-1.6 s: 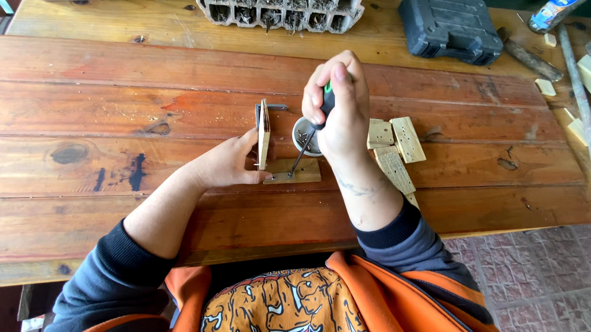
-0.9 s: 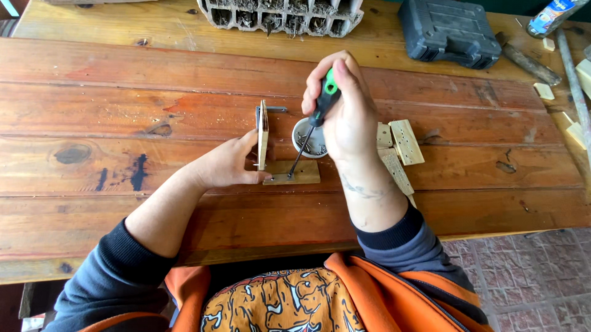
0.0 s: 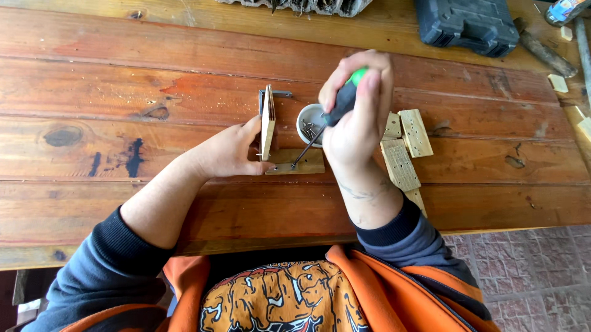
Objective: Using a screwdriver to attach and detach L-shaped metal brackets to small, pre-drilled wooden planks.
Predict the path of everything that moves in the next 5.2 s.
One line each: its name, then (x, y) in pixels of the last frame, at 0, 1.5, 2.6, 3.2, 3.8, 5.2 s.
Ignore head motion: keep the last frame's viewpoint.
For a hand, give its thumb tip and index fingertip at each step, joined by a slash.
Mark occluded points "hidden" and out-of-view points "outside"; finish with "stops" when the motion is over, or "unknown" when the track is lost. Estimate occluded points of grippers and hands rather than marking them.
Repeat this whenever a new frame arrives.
green and black screwdriver: (338, 107) (349, 95) (330, 95) (329, 88) (324, 88) (313, 88)
right hand: (371, 74)/(345, 71) (369, 74)/(341, 85) (356, 38)/(326, 72) (366, 41)/(321, 57) (356, 53)/(306, 32) (340, 63)/(286, 50)

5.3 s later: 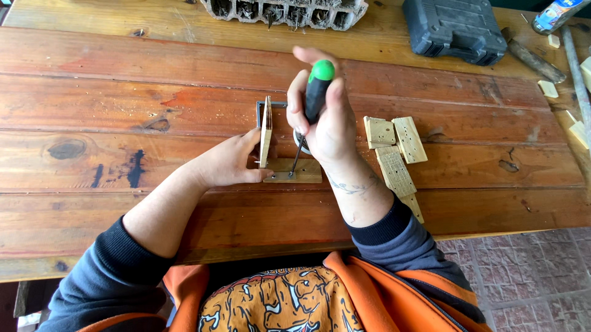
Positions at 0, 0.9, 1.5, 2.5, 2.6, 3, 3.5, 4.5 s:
green and black screwdriver: (314, 100) (310, 154) (315, 142) (328, 102) (324, 103) (316, 111) (318, 112) (286, 119)
right hand: (339, 84)/(298, 53) (291, 172)/(301, 165) (298, 150)/(296, 143) (340, 72)/(337, 67) (334, 75)/(332, 70) (339, 83)/(318, 79) (350, 84)/(321, 80) (272, 105)/(273, 103)

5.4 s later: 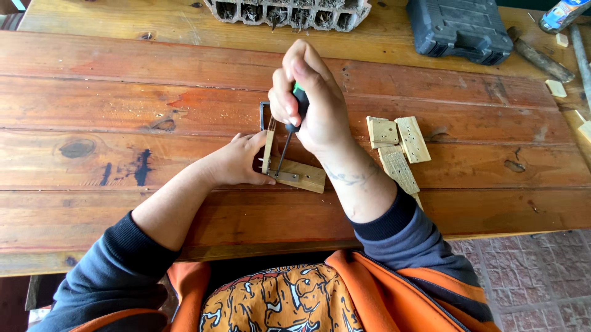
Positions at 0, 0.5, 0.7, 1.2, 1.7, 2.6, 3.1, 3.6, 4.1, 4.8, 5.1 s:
green and black screwdriver: (297, 109) (283, 113) (294, 111) (284, 101) (282, 112) (287, 110) (292, 110) (324, 115) (275, 124) (290, 119) (290, 136)
wooden plank with metal L-bracket: (270, 141) (270, 139) (270, 139) (270, 143) (270, 143) (266, 144) (268, 140) (262, 139) (266, 146) (269, 140) (268, 154)
left hand: (273, 184)/(279, 140) (273, 186)/(279, 140) (272, 185)/(277, 142) (272, 187)/(277, 142) (273, 186)/(277, 144) (271, 186)/(278, 143) (270, 187)/(274, 148) (269, 187)/(272, 159) (274, 190)/(272, 146) stops
right hand: (291, 63)/(293, 81) (295, 76)/(271, 88) (302, 85)/(282, 79) (297, 78)/(274, 83) (286, 85)/(282, 80) (299, 81)/(279, 86) (287, 80)/(281, 83) (332, 108)/(322, 112) (279, 90)/(257, 92) (307, 84)/(280, 92) (288, 99)/(281, 141)

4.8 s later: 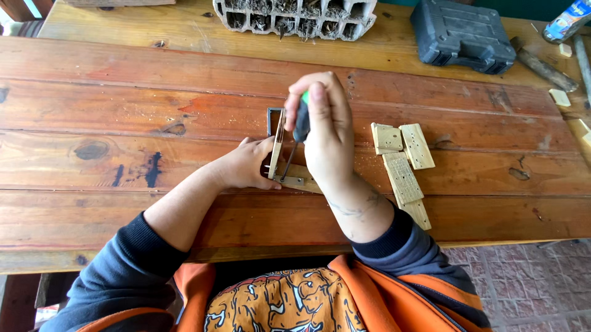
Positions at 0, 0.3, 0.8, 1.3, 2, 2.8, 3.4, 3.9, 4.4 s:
green and black screwdriver: (301, 122) (301, 138) (293, 121) (293, 121) (293, 122) (305, 121) (293, 117) (311, 125) (296, 118)
wooden plank with metal L-bracket: (277, 144) (276, 157) (277, 146) (278, 150) (278, 150) (280, 146) (279, 151) stops
right hand: (319, 89)/(292, 96) (300, 102)/(292, 143) (298, 96)/(281, 89) (288, 95)/(291, 94) (291, 100)/(293, 93) (323, 98)/(303, 81) (308, 83)/(279, 99) (317, 128)/(300, 112) (319, 88)/(282, 109)

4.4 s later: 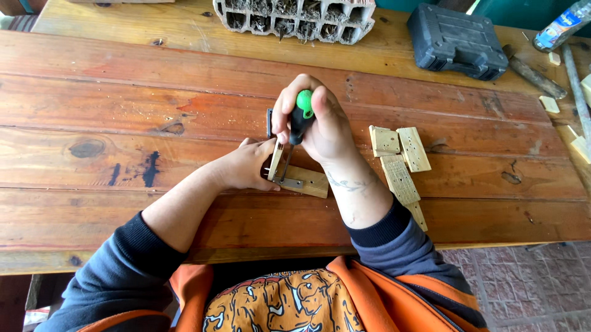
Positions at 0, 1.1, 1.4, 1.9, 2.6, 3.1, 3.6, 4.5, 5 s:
green and black screwdriver: (299, 120) (304, 113) (303, 133) (287, 135) (297, 119) (300, 129) (300, 126) (303, 121) (295, 124)
right hand: (323, 91)/(285, 111) (322, 93)/(300, 83) (300, 95)/(290, 123) (296, 112)/(266, 113) (314, 99)/(289, 91) (323, 105)/(297, 104) (309, 115)/(299, 105) (330, 91)/(286, 79) (318, 104)/(281, 97)

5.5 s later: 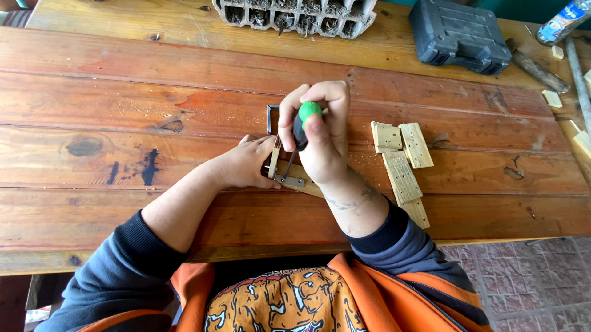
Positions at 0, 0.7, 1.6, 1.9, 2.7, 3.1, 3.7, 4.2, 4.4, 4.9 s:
green and black screwdriver: (302, 129) (320, 149) (308, 153) (333, 128) (322, 175) (443, 184) (461, 195) (349, 162) (349, 160) (355, 154)
small drilled wooden plank: (301, 179) (305, 179) (302, 178) (302, 171) (293, 173) (415, 162) (435, 176) (453, 190) stops
wooden plank with metal L-bracket: (276, 151) (278, 144) (273, 139) (275, 134) (254, 107) (252, 110) (278, 140) (270, 161) (288, 151) (294, 164)
left hand: (281, 193)/(280, 152) (280, 192)/(280, 148) (280, 187)/(275, 145) (281, 183)/(273, 143) (275, 156)/(265, 129) (283, 157)/(274, 131) (322, 187)/(312, 153) (301, 179)/(289, 136) (255, 158)/(246, 119) (288, 187)/(290, 142)
right hand: (316, 117)/(308, 101) (294, 148)/(305, 152) (290, 155)/(296, 164) (317, 124)/(326, 132) (307, 190)/(301, 167) (415, 188)/(430, 170) (428, 180)/(451, 169) (332, 160)/(336, 154) (337, 156)/(341, 157) (334, 156)/(338, 140)

